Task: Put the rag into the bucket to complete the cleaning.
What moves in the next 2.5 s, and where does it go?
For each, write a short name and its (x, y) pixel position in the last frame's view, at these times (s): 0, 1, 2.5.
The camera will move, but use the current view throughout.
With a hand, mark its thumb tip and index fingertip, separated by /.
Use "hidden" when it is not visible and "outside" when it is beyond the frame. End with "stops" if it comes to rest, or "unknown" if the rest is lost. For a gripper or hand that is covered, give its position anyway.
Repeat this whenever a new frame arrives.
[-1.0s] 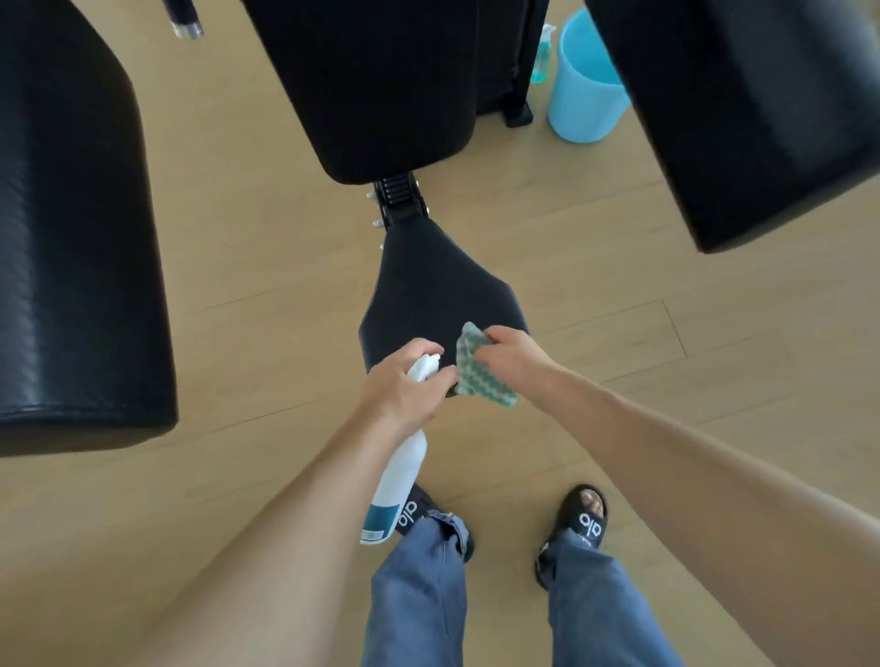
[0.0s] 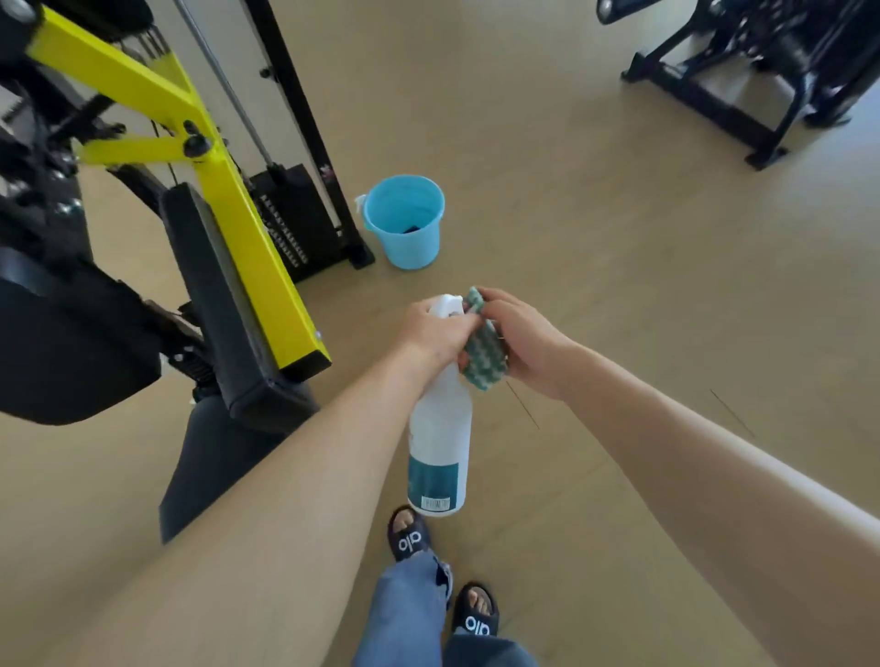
white spray bottle with teal label: (440, 413) (432, 160) (366, 205)
green striped rag: (483, 344) (464, 170) (407, 222)
left hand: (482, 317)/(470, 322) (436, 112)/(435, 116) (343, 187)/(354, 193)
right hand: (480, 315)/(458, 299) (461, 112)/(452, 113) (391, 205)/(388, 210)

